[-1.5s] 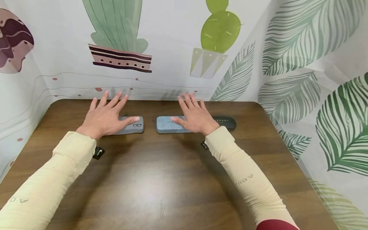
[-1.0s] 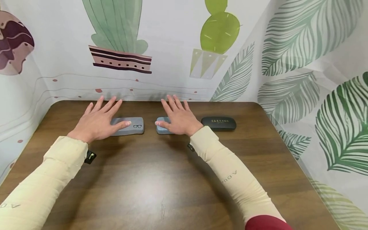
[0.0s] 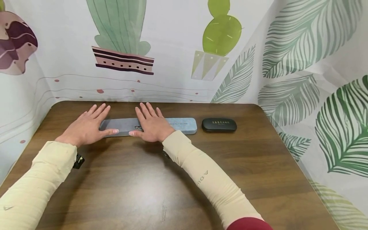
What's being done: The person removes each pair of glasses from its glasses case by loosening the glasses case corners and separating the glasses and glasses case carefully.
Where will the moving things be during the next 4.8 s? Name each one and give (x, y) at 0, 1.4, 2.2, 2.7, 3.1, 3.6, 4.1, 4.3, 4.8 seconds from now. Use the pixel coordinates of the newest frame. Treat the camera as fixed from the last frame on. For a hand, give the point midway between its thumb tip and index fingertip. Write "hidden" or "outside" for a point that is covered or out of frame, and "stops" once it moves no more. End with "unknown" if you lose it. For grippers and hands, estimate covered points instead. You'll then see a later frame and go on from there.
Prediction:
gray fabric glasses case: (122, 127) (120, 127) (120, 127) (120, 127) (120, 125) (119, 121) (117, 118) (116, 117) (116, 115)
left hand: (114, 119) (113, 127) (113, 128) (112, 128) (112, 125) (111, 123) (108, 118) (107, 117) (106, 115)
right hand: (133, 119) (130, 125) (136, 129) (136, 129) (136, 126) (136, 124) (134, 120) stops

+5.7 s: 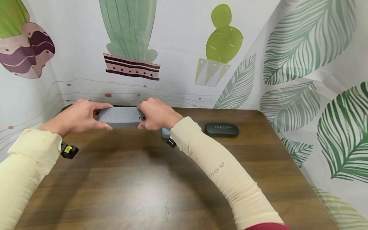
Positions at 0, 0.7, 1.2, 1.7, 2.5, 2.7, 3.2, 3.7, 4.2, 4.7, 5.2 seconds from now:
gray fabric glasses case: (122, 117) (120, 123) (117, 127) (114, 131) (112, 134) (112, 134) (113, 135) (114, 137) (115, 141) (115, 145) (116, 147)
left hand: (113, 118) (110, 124) (107, 129) (104, 133) (101, 136) (101, 136) (102, 137) (103, 139) (104, 143) (106, 146) (107, 148)
right hand: (142, 123) (141, 130) (140, 135) (137, 139) (134, 141) (134, 141) (134, 142) (132, 142) (132, 145) (134, 151) (134, 153)

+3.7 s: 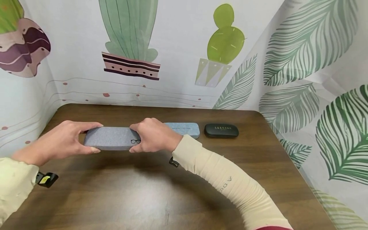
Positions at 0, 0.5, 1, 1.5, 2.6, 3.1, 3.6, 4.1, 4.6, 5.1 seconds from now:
gray fabric glasses case: (113, 138) (113, 142) (114, 146) (114, 149) (115, 150) (113, 152) stops
left hand: (101, 140) (103, 144) (104, 147) (105, 150) (106, 151) (105, 153) stops
right hand: (131, 143) (132, 147) (133, 152) (133, 155) (133, 156) (132, 157) stops

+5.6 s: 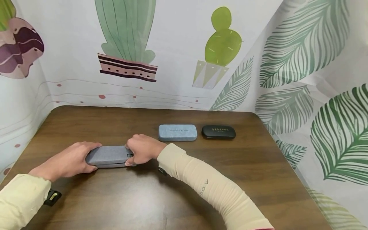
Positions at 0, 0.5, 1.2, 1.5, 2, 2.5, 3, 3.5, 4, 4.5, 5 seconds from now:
right hand: (131, 160) (131, 159) (131, 156) (130, 154) (130, 151) (130, 151) (125, 147) (124, 146) (114, 154) (109, 172) (112, 160)

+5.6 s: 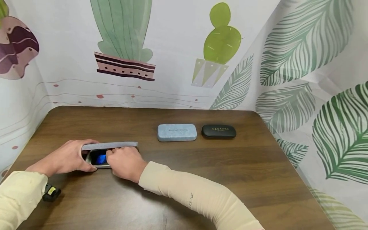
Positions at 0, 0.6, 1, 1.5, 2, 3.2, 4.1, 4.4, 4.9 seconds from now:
sunglasses with blue mirrored lenses: (111, 158) (110, 157) (110, 157) (110, 157) (110, 157) (109, 159) (108, 163) stops
right hand: (114, 159) (113, 160) (113, 161) (112, 161) (112, 161) (113, 163) (112, 167) stops

